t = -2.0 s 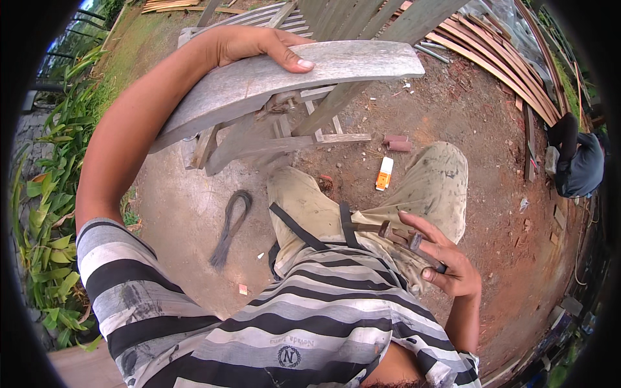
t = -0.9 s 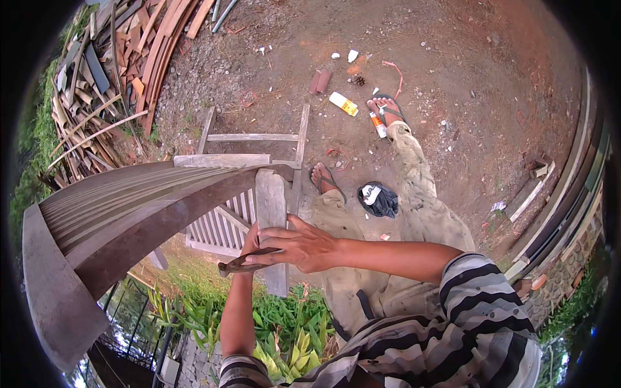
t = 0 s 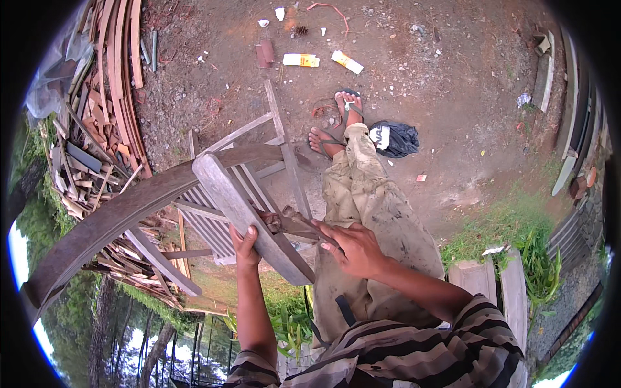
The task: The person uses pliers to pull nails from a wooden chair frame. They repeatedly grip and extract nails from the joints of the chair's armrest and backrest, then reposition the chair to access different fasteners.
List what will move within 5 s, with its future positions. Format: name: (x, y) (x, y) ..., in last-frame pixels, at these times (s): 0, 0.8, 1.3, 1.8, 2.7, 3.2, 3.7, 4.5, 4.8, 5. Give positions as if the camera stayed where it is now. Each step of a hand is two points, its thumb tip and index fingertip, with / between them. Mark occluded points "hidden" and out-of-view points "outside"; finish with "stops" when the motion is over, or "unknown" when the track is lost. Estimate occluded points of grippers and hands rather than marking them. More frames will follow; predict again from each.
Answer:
rusty metal pliers: (309, 230) (314, 210) (320, 216) (318, 217) (320, 228) (309, 217) (311, 224) (321, 237) (314, 229) (313, 229)
left hand: (254, 228)/(251, 204) (265, 231)/(260, 206) (266, 230)/(262, 205) (267, 229)/(260, 202) (267, 234)/(270, 215) (266, 232)/(271, 216) (265, 234)/(262, 216) (270, 238)/(273, 221) stops
right hand: (331, 244)/(319, 217) (358, 203)/(314, 198) (354, 219)/(343, 208) (356, 216)/(338, 203) (341, 232)/(349, 239) (348, 209)/(309, 192) (349, 217)/(313, 196) (366, 234)/(324, 217) (353, 226)/(313, 203) (347, 224)/(314, 203)

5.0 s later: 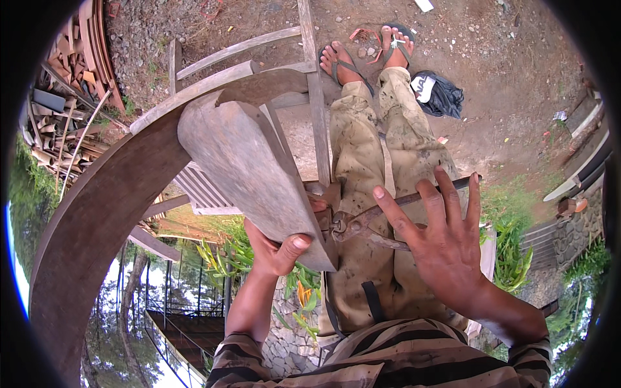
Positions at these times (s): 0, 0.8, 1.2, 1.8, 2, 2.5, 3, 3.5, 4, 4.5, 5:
left hand: (308, 241)/(299, 195) (306, 244)/(286, 188) (305, 240)/(303, 202) (306, 238)/(303, 200) (309, 243)/(288, 189) (306, 244)/(287, 189) (308, 239)/(306, 200) (308, 238)/(305, 202) (309, 240)/(307, 201) (311, 243)/(289, 193) (307, 243)/(286, 187)
right hand: (416, 224)/(382, 188) (420, 237)/(379, 211) (418, 216)/(369, 192) (412, 243)/(375, 228) (411, 247)/(368, 226) (412, 221)/(368, 194) (419, 241)/(371, 212) (417, 217)/(362, 200) (418, 221)/(367, 202) (425, 236)/(369, 204) (410, 215)/(364, 197)

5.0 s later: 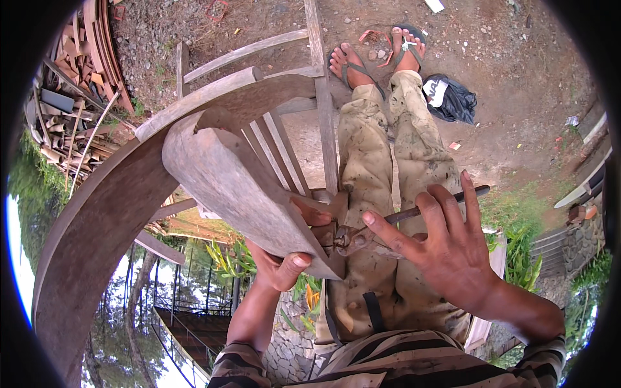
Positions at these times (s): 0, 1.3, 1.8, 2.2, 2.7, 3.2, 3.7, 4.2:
rusty metal pliers: (373, 238) (372, 235) (400, 218) (340, 228) (350, 267) (341, 298) (333, 294) (339, 291)
weathered wooden slatted chair: (213, 165) (217, 161) (225, 141) (223, 137) (215, 143) (228, 134) (220, 137) (217, 141)
left hand: (306, 263)/(288, 200) (305, 261)/(286, 202) (299, 277)/(286, 211) (309, 259)/(283, 216) (276, 260)/(269, 247) (262, 264)/(274, 248) (293, 270)/(275, 243) (300, 269)/(283, 251)
right hand: (417, 232)/(368, 213) (419, 234)/(367, 220) (448, 227)/(404, 187) (337, 260)/(340, 234) (345, 272)/(340, 242) (346, 290)/(339, 266) (351, 286)/(337, 263) (353, 287)/(338, 262)

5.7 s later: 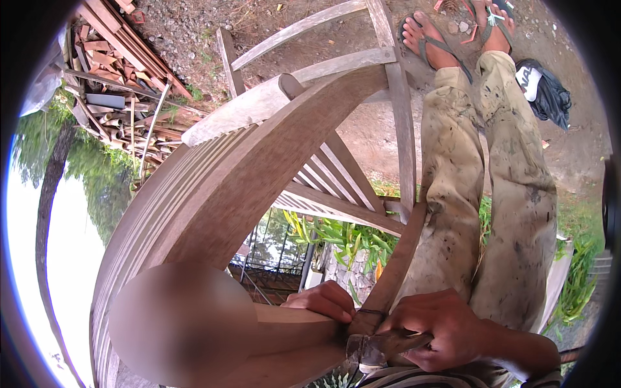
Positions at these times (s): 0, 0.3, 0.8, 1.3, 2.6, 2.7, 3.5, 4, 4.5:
rusty metal pliers: (384, 346) (384, 344) (383, 360) (391, 359) (417, 325) (418, 323) (415, 339) (448, 264) (453, 214)
weathered wooden slatted chair: (247, 189) (249, 187) (256, 183) (255, 185) (251, 182) (251, 182) (258, 187) (272, 180) (274, 187)
left hand: (328, 333)/(344, 319) (347, 327)/(353, 305) (352, 332)/(356, 310) (348, 332)/(355, 315) (328, 332)/(349, 315) (328, 333)/(349, 315) (332, 340)/(348, 314) (366, 268)/(365, 186) (426, 246)/(433, 199)
right hand: (397, 354)/(386, 332) (398, 350)/(385, 330) (397, 352)/(384, 335) (396, 353)/(383, 335) (449, 311)/(443, 290) (449, 310)/(443, 288) (452, 320)/(450, 297) (491, 285)/(487, 253) (515, 237)/(506, 209)

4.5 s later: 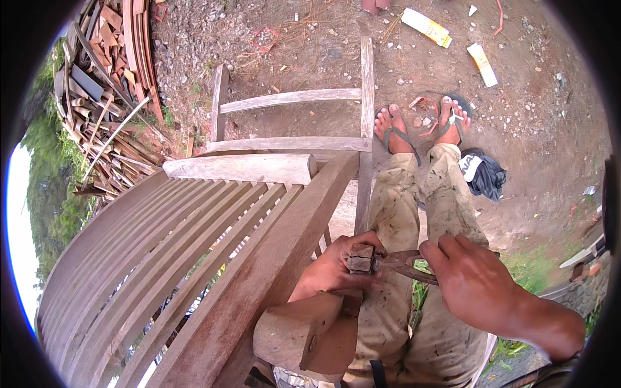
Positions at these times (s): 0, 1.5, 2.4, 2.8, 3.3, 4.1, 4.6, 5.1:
rusty metal pliers: (403, 264) (412, 259) (408, 259) (413, 251) (413, 249) (408, 252) (411, 266) (410, 253)
weathered wooden slatted chair: (257, 233) (261, 229) stops
left hand: (380, 288)/(384, 255) (380, 269)/(383, 245) (378, 262)/(382, 232) (375, 268)/(379, 239) (373, 264)/(378, 235) (373, 269)/(378, 233) (379, 274)/(385, 234) (378, 272)/(382, 234)
right hand: (447, 275)/(441, 258) (434, 278)/(406, 253) (445, 273)/(409, 242) (444, 255)/(414, 220) (445, 254)/(408, 221) (439, 263)/(407, 230) (441, 274)/(405, 241) (445, 260)/(409, 225)

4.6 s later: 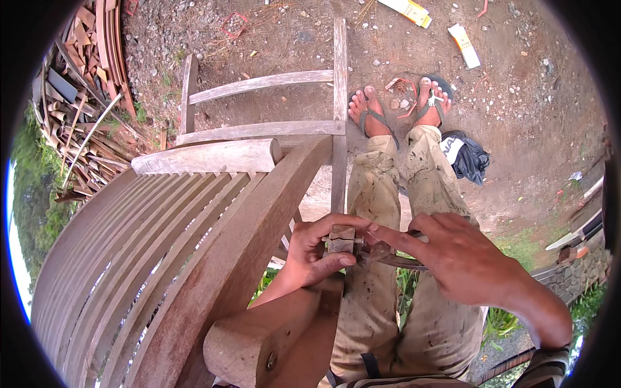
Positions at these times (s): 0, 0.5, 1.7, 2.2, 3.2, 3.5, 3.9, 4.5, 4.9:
rusty metal pliers: (393, 256) (392, 242) (395, 296) (395, 293) (395, 287) (395, 287) (395, 287) (395, 287) hidden
weathered wooden slatted chair: (233, 223) (231, 219) (230, 217) (219, 231) (215, 224) (213, 219) (212, 228) (214, 228) (217, 229)
left hand: (358, 267)/(363, 222) (357, 264)/(360, 222) (279, 242)/(337, 209) (280, 299)/(303, 274) (318, 354)/(293, 339) (315, 358)/(292, 343) (306, 361)/(295, 349) (320, 356)/(297, 343) (325, 354)/(300, 343)
right hand: (427, 264)/(385, 229) (431, 249)/(389, 212) (376, 308)/(400, 272) (339, 310)/(329, 277) (327, 349)/(315, 344) (328, 348)/(316, 343) (334, 354)/(319, 345) (330, 351)/(315, 345) (336, 346)/(314, 342)

